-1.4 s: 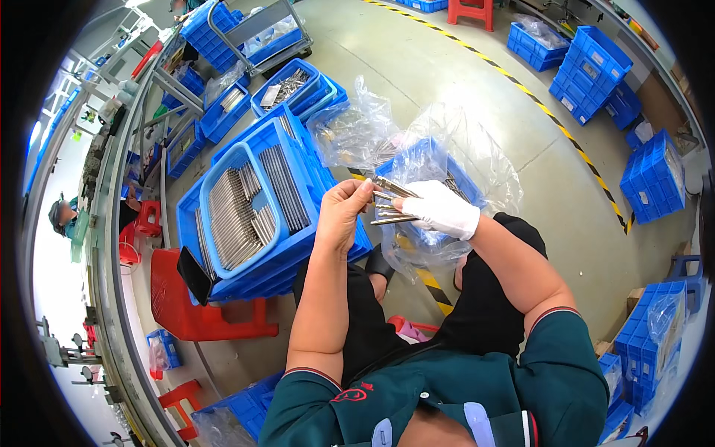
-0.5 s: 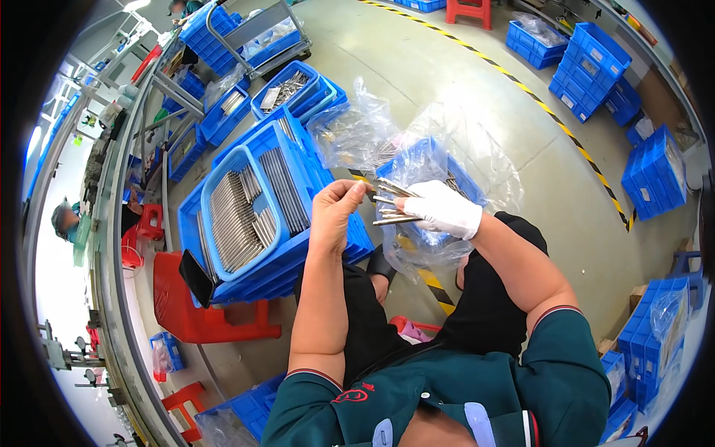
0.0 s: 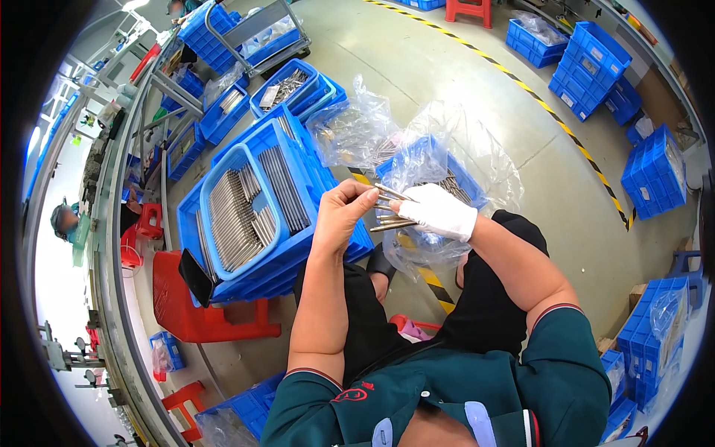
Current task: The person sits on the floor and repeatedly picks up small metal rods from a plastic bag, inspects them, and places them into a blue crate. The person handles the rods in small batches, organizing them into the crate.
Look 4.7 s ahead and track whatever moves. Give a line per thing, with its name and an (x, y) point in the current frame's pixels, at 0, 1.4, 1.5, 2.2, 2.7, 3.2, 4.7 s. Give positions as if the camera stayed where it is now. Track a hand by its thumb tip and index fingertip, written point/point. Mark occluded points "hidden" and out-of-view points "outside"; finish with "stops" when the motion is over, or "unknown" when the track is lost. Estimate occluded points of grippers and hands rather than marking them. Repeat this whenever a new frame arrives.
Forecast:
bundle of metal rods: (393, 209) (392, 203) (394, 203) (392, 216) (391, 219) (391, 216) (402, 225)
left hand: (376, 191)/(376, 193) (374, 183)/(381, 187) (375, 184)/(383, 186) (372, 189)/(377, 190) (372, 191)/(378, 189) (370, 188)/(379, 188) (393, 188)/(399, 197)
right hand: (393, 208)/(405, 219) (393, 199)/(401, 211) (394, 200)/(405, 212) (391, 214)/(408, 222) (392, 217)/(404, 224) (394, 215)/(400, 221) (389, 233)/(388, 226)

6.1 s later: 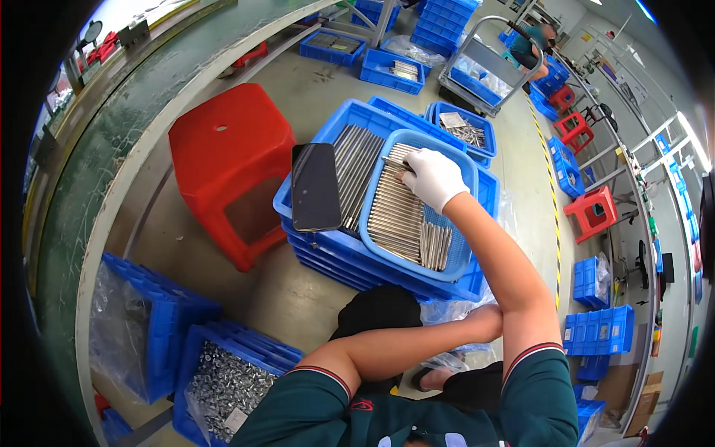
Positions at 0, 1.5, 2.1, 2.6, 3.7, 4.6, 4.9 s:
left hand: (510, 325)/(503, 322) (509, 327)/(505, 322) (508, 329)/(507, 324) (509, 315)/(505, 318) (512, 310)/(507, 315) stops
right hand: (403, 176)/(414, 168) (446, 155)/(438, 151) (450, 182)/(443, 182) (535, 250)/(536, 243) (462, 330)/(460, 331) stops

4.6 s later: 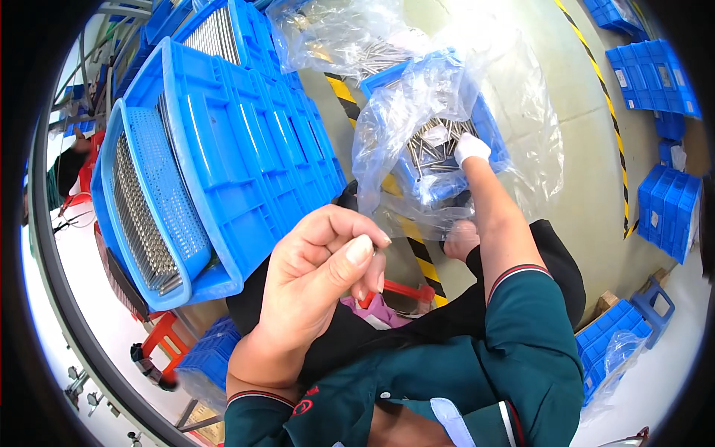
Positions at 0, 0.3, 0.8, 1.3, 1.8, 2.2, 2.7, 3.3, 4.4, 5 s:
bundle of metal rods: hidden hidden hidden hidden (442, 132) (472, 211) (438, 212) (433, 215) (418, 231) (409, 270)
left hand: (363, 240)/(377, 238) (367, 242)/(382, 240) (368, 239)/(386, 238) (360, 236)/(380, 238) (344, 197)/(364, 201) (354, 204)/(378, 211) (360, 212)/(382, 216) (371, 228)/(384, 221) (367, 222)/(373, 209) (358, 238)/(369, 229)
right hand: (464, 143)/(465, 144) (467, 141)/(467, 143) (460, 160)/(461, 158) (459, 157)/(461, 156) (446, 140)/(449, 136) (473, 244)/(491, 214) (440, 232)/(459, 220) (437, 243)/(444, 224) (423, 256)/(446, 236) (417, 286)/(419, 281)

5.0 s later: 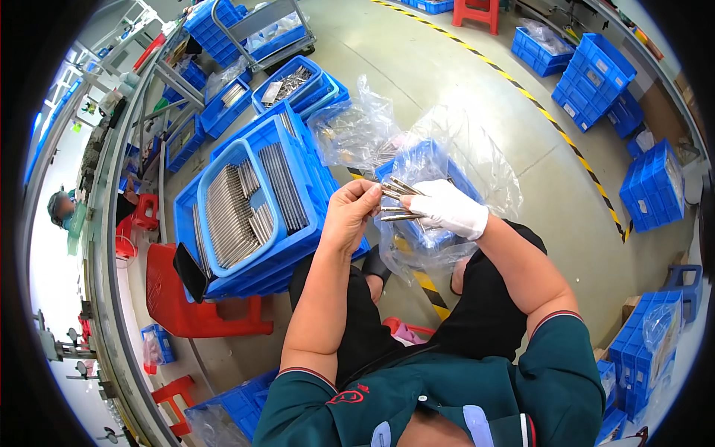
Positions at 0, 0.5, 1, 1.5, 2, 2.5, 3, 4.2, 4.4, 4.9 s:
bundle of metal rods: (401, 200) (400, 205) (399, 207) (398, 212) (398, 207) (397, 209) (401, 210) (395, 218) stops
left hand: (377, 187)/(382, 190) (380, 195)/(381, 194) (378, 190)/(381, 189) (380, 197)/(378, 196) (374, 188)/(382, 189) (375, 191)/(382, 191) (366, 185)/(367, 188) (375, 188)/(383, 195) stops
right hand: (404, 201)/(410, 216) (403, 205)/(408, 220) (401, 209)/(411, 222) (399, 212)/(410, 220) (401, 207)/(411, 219) (400, 209)/(406, 219) (400, 208)/(410, 218) (394, 218)/(408, 222) stops

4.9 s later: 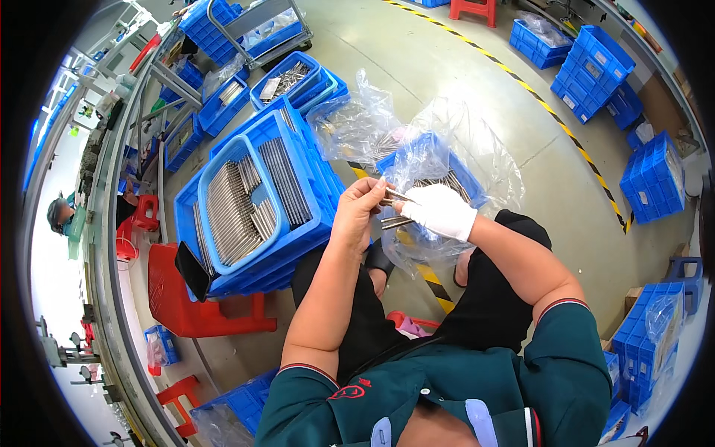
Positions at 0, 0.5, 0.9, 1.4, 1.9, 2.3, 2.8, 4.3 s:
bundle of metal rods: (398, 208) (404, 206) (397, 199) (400, 199) (403, 183) (403, 177) (403, 212) (404, 175)
left hand: (382, 181)/(390, 186) (375, 175)/(377, 174) (370, 168)/(383, 174) (381, 166)/(394, 175) (400, 171)/(412, 161) (389, 168)/(399, 173) (391, 167)/(389, 174) (365, 169)/(379, 174)
right hand: (397, 208)/(410, 213) (403, 204)/(412, 207) (397, 213)/(402, 210) (395, 203)/(399, 209) (395, 153)/(397, 158) (403, 152)/(398, 166) (392, 208)/(396, 222) (406, 184)/(414, 186)

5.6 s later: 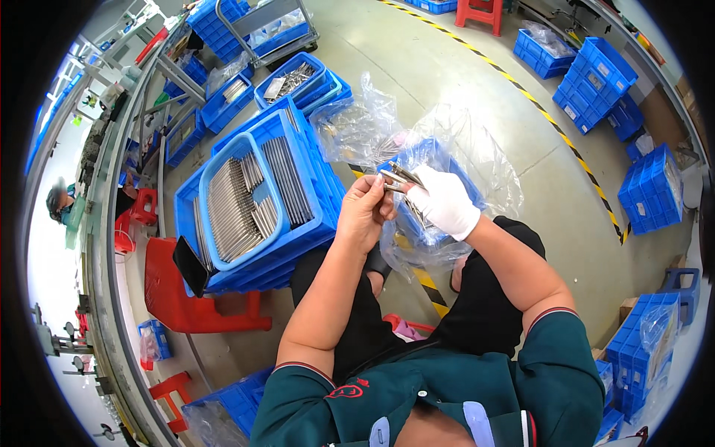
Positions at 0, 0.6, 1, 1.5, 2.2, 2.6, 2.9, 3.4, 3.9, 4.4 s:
bundle of metal rods: (403, 181) (407, 177) (410, 176) (404, 185) (409, 185) (401, 193) (401, 191) (397, 197) stops
left hand: (378, 179)/(388, 182) (383, 181)/(384, 184) (373, 177)/(376, 177) (375, 178)/(380, 182) (370, 177)/(372, 179) (387, 184)/(387, 187) (389, 187)/(387, 190) (378, 180)/(379, 183) (381, 185)/(382, 188) (380, 184)/(386, 183)
right hand: (407, 188)/(414, 185) (409, 183)/(414, 184) (414, 180)/(418, 181) (407, 193)/(412, 197) (409, 186)/(412, 196) (402, 192)/(408, 200) (401, 194)/(411, 200) (398, 196)/(408, 205) (397, 202)/(408, 210) (398, 202)/(406, 209)

